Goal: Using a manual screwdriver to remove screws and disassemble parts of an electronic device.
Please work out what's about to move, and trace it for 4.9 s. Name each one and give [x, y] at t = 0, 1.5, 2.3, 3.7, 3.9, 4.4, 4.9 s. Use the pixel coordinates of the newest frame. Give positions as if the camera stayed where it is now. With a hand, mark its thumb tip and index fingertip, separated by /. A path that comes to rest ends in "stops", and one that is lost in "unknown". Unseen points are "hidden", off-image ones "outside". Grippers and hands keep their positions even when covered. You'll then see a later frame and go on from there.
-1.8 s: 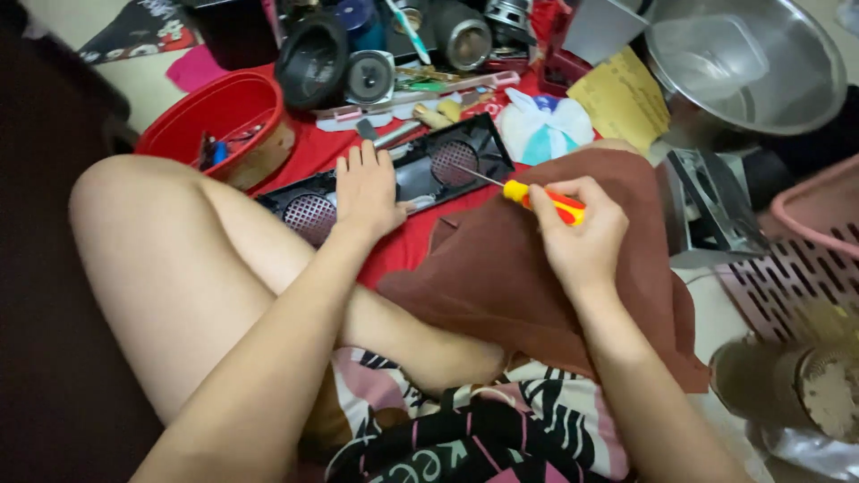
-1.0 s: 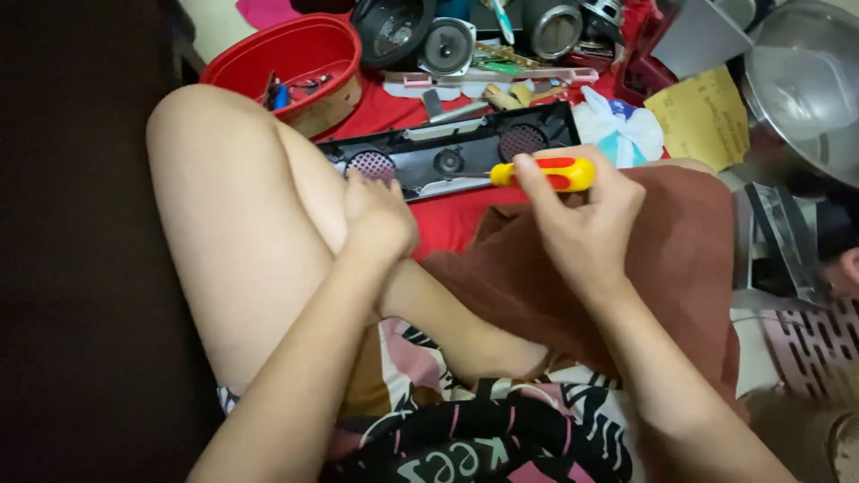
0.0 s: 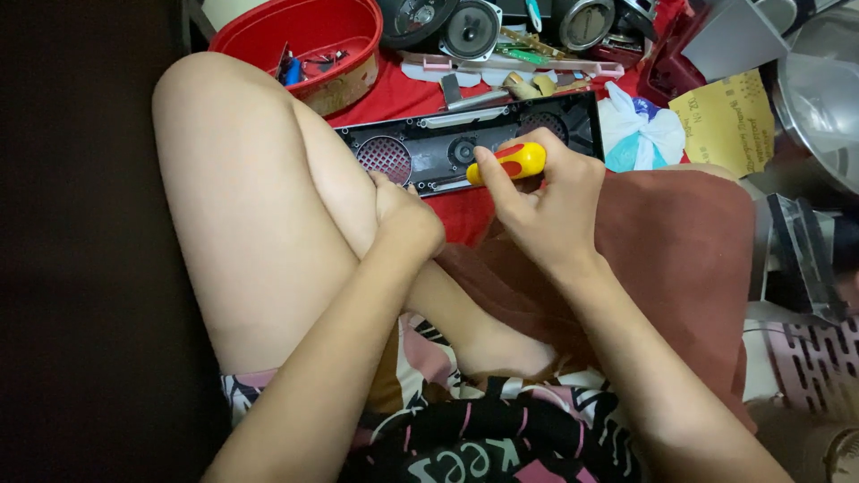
yellow and red screwdriver: [482, 172] [454, 193] [456, 192] [470, 178] [475, 200] [449, 191] [546, 206]
left hand: [428, 222]/[416, 194] [433, 192]/[427, 197] [438, 192]/[429, 198] [434, 190]/[429, 197] [426, 198]/[425, 196] [430, 190]/[429, 193] [433, 189]/[430, 191]
right hand: [478, 156]/[502, 147] [451, 203]/[481, 171] [459, 206]/[471, 178] [465, 183]/[494, 170] [458, 193]/[500, 203] [446, 189]/[474, 180] [587, 189]/[590, 218]

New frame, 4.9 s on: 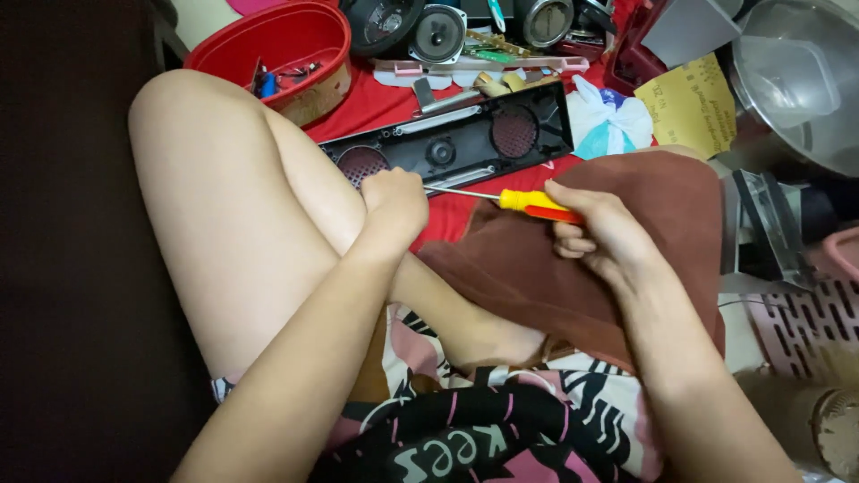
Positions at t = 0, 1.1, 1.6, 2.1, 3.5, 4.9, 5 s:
yellow and red screwdriver: [511, 200] [493, 178] [487, 182] [483, 181] [465, 174] stops
right hand: [547, 181]/[553, 208] [499, 188]/[517, 185] [491, 197]/[509, 190] [484, 203]/[503, 187] [458, 188]/[484, 176] [457, 183]/[482, 174] [464, 176]/[492, 176]

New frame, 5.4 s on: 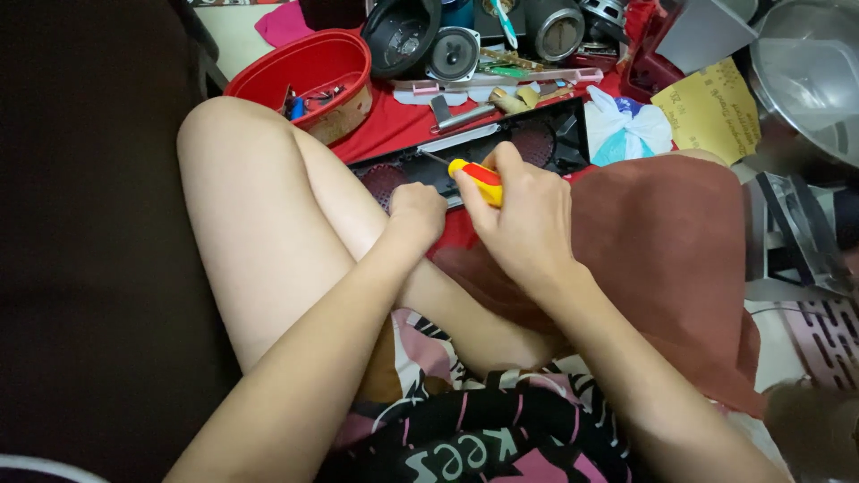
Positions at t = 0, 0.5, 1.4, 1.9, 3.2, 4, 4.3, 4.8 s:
yellow and red screwdriver: [462, 170] [471, 162] [455, 157] [456, 154] [460, 163] [476, 177] [494, 184] [502, 202]
black plastic speaker panel with two grilles: [456, 156] [452, 162] [458, 149] [458, 149] [457, 152] [468, 158] stops
left hand: [428, 210]/[426, 217] [427, 213]/[424, 214] [429, 203]/[428, 186] [425, 200]/[426, 208] [441, 205]/[441, 207] stops
right hand: [464, 179]/[484, 174] [464, 171]/[497, 167] [445, 176]/[473, 158] [449, 169]/[481, 152] [457, 182]/[480, 162] [476, 197]/[495, 180] [494, 204]/[514, 193] [507, 210]/[521, 202]

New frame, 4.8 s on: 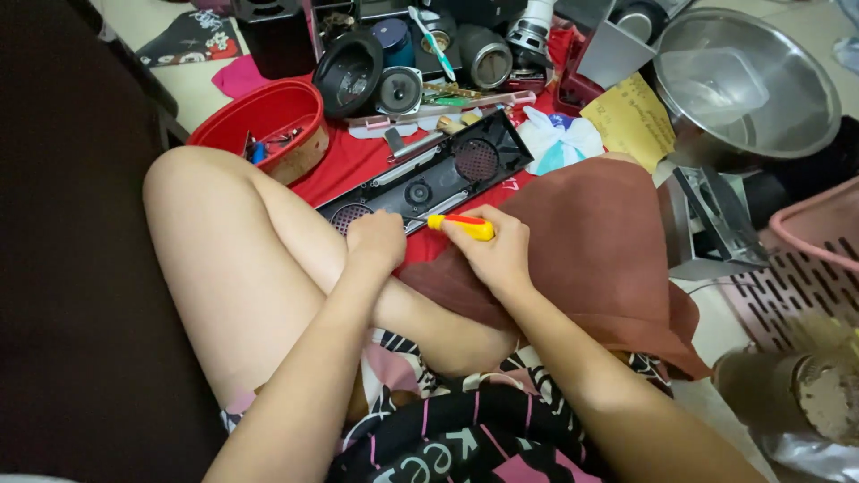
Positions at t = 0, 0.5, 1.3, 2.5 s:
yellow and red screwdriver: [440, 223] [446, 223] [466, 182] [472, 184]
right hand: [445, 230]/[458, 221] [452, 222]/[464, 216] [489, 165]/[500, 182] [500, 170]/[508, 187]

